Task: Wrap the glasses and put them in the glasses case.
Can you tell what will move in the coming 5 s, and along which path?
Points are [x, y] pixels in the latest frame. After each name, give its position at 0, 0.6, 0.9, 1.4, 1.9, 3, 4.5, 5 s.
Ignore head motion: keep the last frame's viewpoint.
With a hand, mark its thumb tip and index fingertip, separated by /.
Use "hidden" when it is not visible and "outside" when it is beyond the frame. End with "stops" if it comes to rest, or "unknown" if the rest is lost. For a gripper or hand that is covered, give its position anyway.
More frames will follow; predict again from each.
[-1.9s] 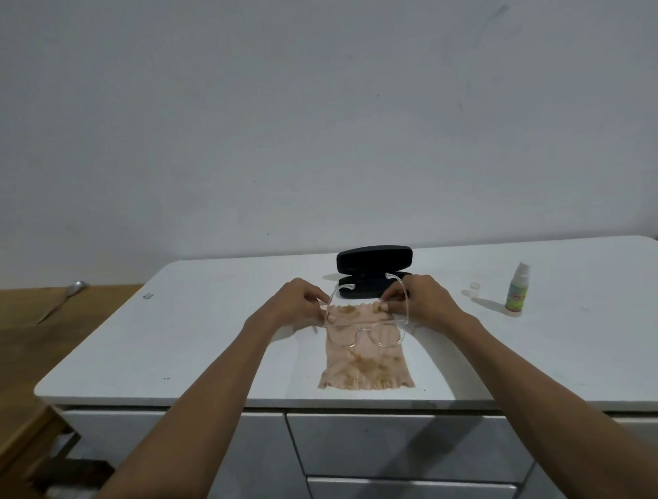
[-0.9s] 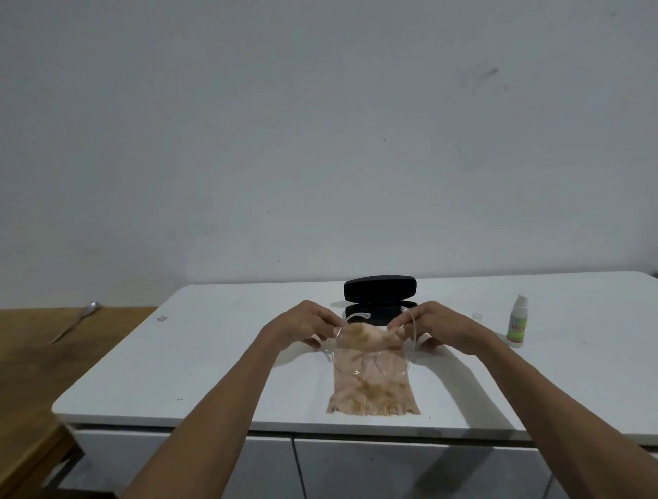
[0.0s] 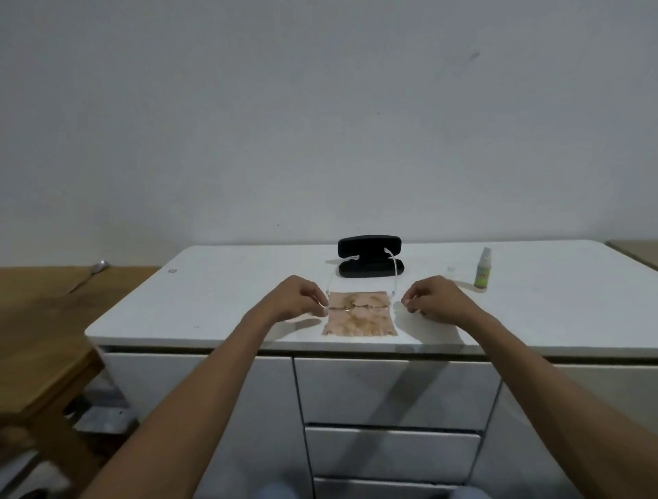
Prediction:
clear-framed glasses: [360, 299] [360, 299] [360, 299] [360, 299] [360, 293] [354, 295] [367, 258] [367, 258]
stained beige cleaning cloth: [360, 314] [359, 306] [357, 297] [357, 300] [359, 300] [353, 302] [366, 262] [365, 263]
left hand: [322, 314]/[324, 307] [321, 307]/[326, 311] [322, 296]/[331, 296] [332, 278]/[320, 280] [326, 289]/[337, 281] [343, 312]/[340, 287] [351, 268]/[352, 251] [350, 267]/[350, 253]
right hand: [407, 305]/[405, 306] [388, 304]/[386, 306] [384, 283]/[381, 284] [379, 278]/[382, 278] [392, 272]/[393, 267] [361, 308]/[366, 287] [379, 268]/[376, 251] [382, 266]/[379, 253]

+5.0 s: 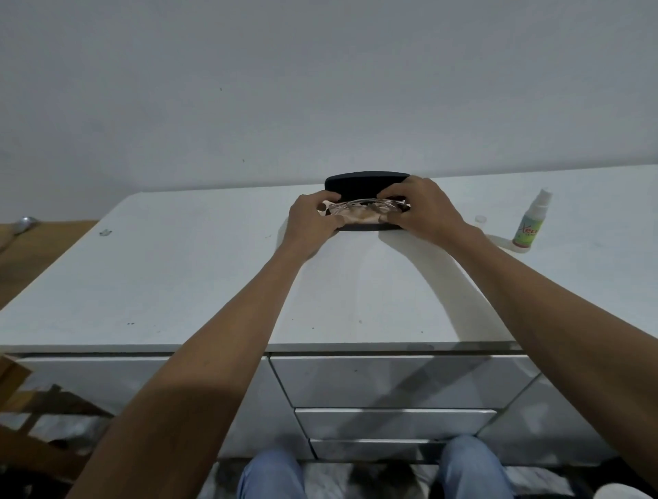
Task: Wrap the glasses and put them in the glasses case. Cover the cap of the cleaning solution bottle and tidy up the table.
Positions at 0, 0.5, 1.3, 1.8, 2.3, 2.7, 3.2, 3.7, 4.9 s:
black glasses case: [367, 198] [367, 198] [367, 198] [367, 198] [367, 206] [366, 214] [365, 214] [355, 182] [357, 181]
left hand: [341, 221]/[341, 201] [342, 225]/[344, 222] [336, 224]/[338, 220] [313, 203]/[317, 198] [333, 187]/[334, 196] [330, 219]/[336, 210] [344, 229]/[333, 212] [338, 196]/[327, 184] [489, 232]/[481, 205]
right hand: [385, 217]/[380, 200] [397, 222]/[393, 225] [400, 220]/[402, 223] [398, 184]/[412, 170] [392, 184]/[396, 191] [395, 218]/[400, 211] [389, 225]/[396, 209] [375, 191]/[380, 177] [507, 187]/[552, 167]

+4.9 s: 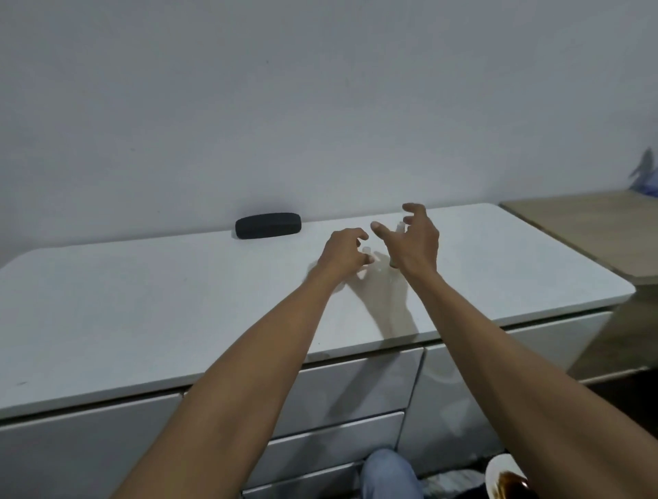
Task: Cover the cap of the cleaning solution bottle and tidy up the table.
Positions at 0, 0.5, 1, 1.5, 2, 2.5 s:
small spray bottle with green label: hidden [397, 245] [396, 247] [395, 243] [332, 223] [313, 208]
small clear bottle cap: [367, 252] [372, 223] [399, 225] [397, 224] [335, 206] [315, 193]
left hand: [371, 259]/[365, 238] [377, 230]/[372, 219] [396, 231]/[399, 221] [364, 247]/[360, 227] [297, 251]/[264, 250] [298, 253]/[259, 239]
right hand: [372, 223]/[402, 208] [389, 251]/[397, 246] [390, 251]/[395, 245] [389, 251]/[395, 243] [325, 229]/[331, 225] [306, 213]/[315, 207]

